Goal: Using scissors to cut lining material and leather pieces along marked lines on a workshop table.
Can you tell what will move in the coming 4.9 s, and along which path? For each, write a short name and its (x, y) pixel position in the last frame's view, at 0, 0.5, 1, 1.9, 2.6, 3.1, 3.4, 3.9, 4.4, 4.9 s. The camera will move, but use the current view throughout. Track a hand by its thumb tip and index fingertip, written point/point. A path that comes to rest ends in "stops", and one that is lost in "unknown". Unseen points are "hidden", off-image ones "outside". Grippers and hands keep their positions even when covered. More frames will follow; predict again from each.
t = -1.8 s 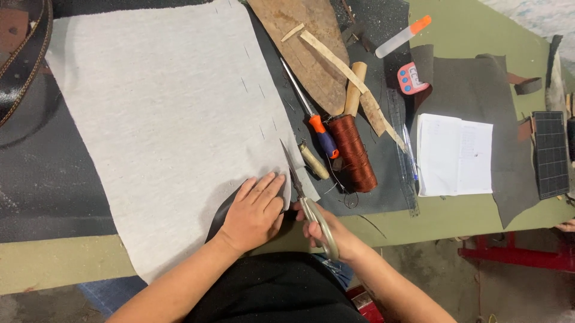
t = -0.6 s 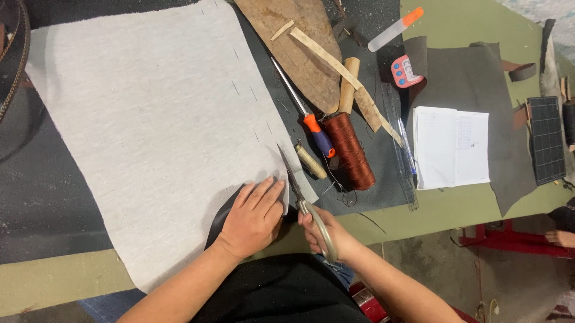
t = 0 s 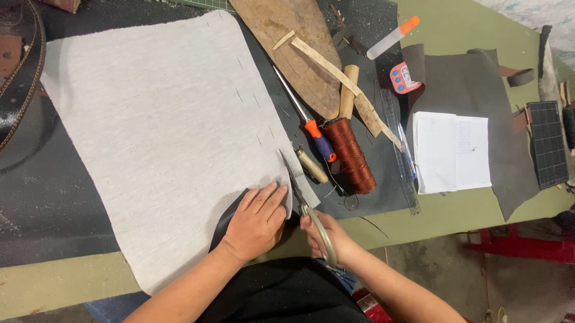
large metal scissors: (304, 205) (300, 198) (300, 196) (301, 198) (301, 198) (300, 189) (298, 182) stops
right hand: (303, 215)/(304, 228) (303, 226)/(294, 216) (310, 214)/(294, 216) (303, 205)/(298, 220) (302, 205)/(299, 220) (306, 210)/(297, 211) (305, 201)/(298, 203) (303, 193)/(299, 201) (298, 189)/(299, 203) (297, 188)/(297, 202)

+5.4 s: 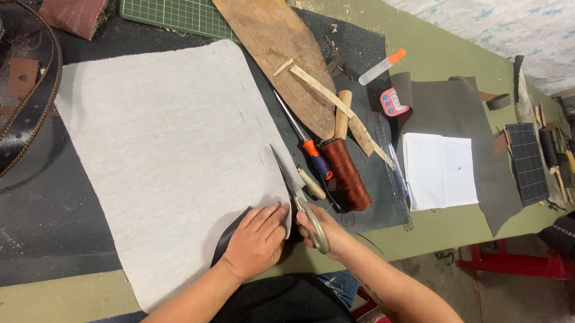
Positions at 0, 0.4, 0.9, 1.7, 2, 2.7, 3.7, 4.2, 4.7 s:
large metal scissors: (296, 199) (293, 188) (291, 185) (291, 186) (290, 185) (291, 183) (288, 175) stops
right hand: (298, 214)/(291, 213) (297, 200)/(291, 214) (297, 195)/(292, 211) (290, 191)/(289, 207) (288, 191)/(288, 208) (299, 199)/(293, 212) (298, 191)/(287, 202) (290, 181)/(284, 194) (289, 182)/(282, 192)

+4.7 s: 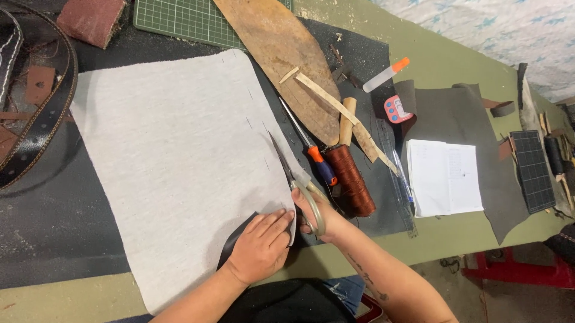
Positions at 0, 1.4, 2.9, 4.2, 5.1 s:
large metal scissors: (294, 183) (290, 173) (288, 169) (283, 157) (281, 152)
right hand: (294, 188)/(287, 197) (293, 186)/(284, 184) (286, 170)/(279, 182) (290, 168)/(271, 173) (283, 150)/(272, 167)

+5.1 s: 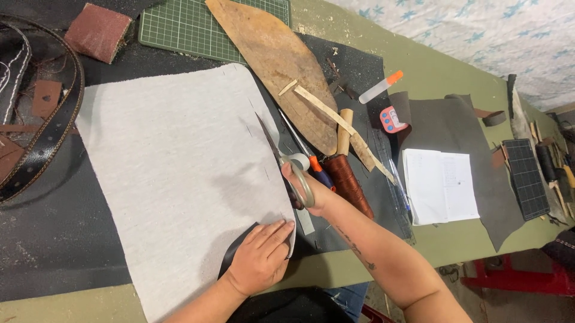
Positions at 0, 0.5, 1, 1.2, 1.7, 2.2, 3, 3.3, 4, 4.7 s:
large metal scissors: (281, 161) (281, 160) (282, 160) (279, 155) (278, 154) (278, 156) (279, 155) (276, 154) (274, 143) (275, 143)
right hand: (284, 159)/(273, 176) (279, 160)/(281, 170) (282, 159)/(269, 169) (277, 159)/(270, 166) (278, 153)/(255, 170) (276, 153)/(275, 166) (276, 156)/(274, 168) (274, 162)/(274, 163) (273, 142)/(270, 148) (275, 136)/(258, 158)

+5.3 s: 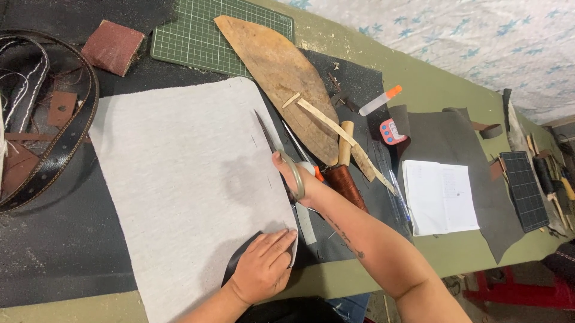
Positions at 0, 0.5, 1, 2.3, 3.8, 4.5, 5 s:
large metal scissors: (278, 153) (277, 155) (275, 143) (272, 137) (272, 137) (271, 142) (278, 158)
white-backed black lining sheet: (197, 193) (197, 194) (197, 195) (198, 197) (198, 196) (195, 200) (197, 216)
left hand: (289, 261)/(284, 260) (288, 258)/(283, 261) (288, 261)/(283, 261) (288, 261)/(281, 262) (290, 261)/(283, 261) (285, 271)/(265, 224) (248, 294)/(257, 270)
right hand: (276, 150)/(279, 163) (273, 150)/(280, 167) (277, 140)/(258, 163) (272, 128)/(265, 141) (269, 131)/(269, 145) (267, 142)/(276, 164) (278, 166)/(276, 178)

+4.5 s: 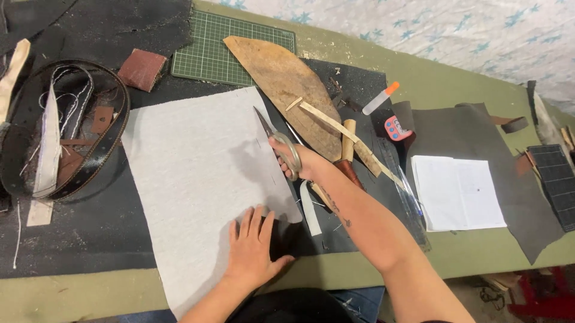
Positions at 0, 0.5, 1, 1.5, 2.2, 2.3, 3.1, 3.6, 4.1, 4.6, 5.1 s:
large metal scissors: (273, 137) (281, 152) (295, 175) (296, 182) (288, 174) (287, 174) (278, 160) (280, 164) (278, 160) (277, 160) (282, 169)
white-backed black lining sheet: (208, 190) (209, 203) (221, 220) (221, 207) (215, 199) (215, 199) (213, 192) stops
left hand: (292, 258)/(271, 212) (255, 274)/(264, 254) (257, 267)/(253, 235) (260, 116)/(249, 118) (262, 132)/(254, 129) (260, 133)/(252, 130) (258, 127)/(254, 124) (260, 128)/(256, 123) stops
right hand: (269, 137)/(279, 158) (280, 159)/(280, 171) (297, 185)/(291, 193) (294, 195)/(291, 195) (294, 203)/(290, 194) (294, 202)/(287, 192) (282, 196)/(272, 167) (294, 202)/(284, 173) (286, 190)/(269, 163) (284, 185)/(265, 171) (284, 185)/(280, 185)

